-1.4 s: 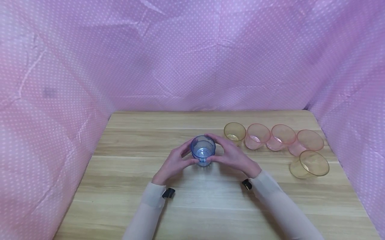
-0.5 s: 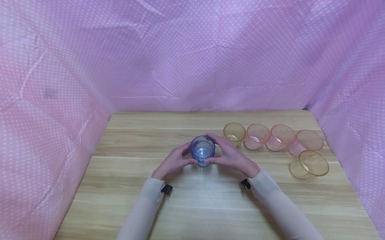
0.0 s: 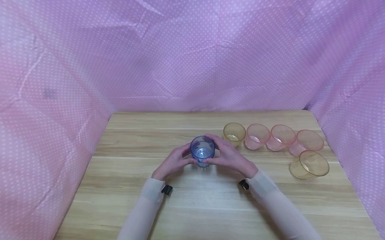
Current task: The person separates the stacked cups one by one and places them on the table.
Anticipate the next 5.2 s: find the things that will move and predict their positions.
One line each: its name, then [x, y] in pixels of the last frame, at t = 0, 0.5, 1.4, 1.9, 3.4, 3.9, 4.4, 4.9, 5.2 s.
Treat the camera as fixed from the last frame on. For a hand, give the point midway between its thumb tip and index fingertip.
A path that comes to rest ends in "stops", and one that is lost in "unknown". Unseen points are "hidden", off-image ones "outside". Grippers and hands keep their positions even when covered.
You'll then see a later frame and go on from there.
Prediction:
blue plastic cup: [203, 149] [203, 149] [203, 148] [207, 145] [247, 143] [262, 145] [272, 149] [278, 153] [280, 155]
right hand: [203, 149] [203, 150] [203, 149] [206, 146] [247, 145] [261, 147] [272, 151] [280, 155] [281, 156]

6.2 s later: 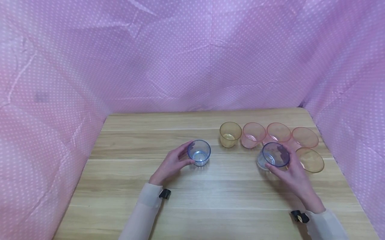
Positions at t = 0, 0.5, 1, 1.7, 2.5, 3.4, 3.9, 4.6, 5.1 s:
blue plastic cup: [199, 153] [199, 153] [199, 153] [199, 153] [199, 153] [199, 153] [199, 153] [205, 150] [222, 151]
right hand: [274, 156] [274, 157] [274, 157] [276, 152] [228, 151] [197, 149] [197, 151] [203, 150] [220, 150]

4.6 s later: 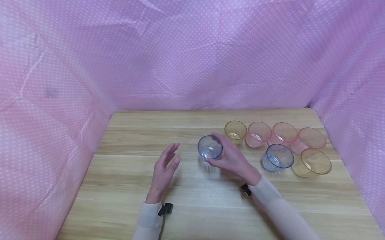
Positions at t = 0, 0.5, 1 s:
blue plastic cup: [210, 149] [226, 149] [238, 152]
right hand: [208, 148] [225, 148] [236, 151]

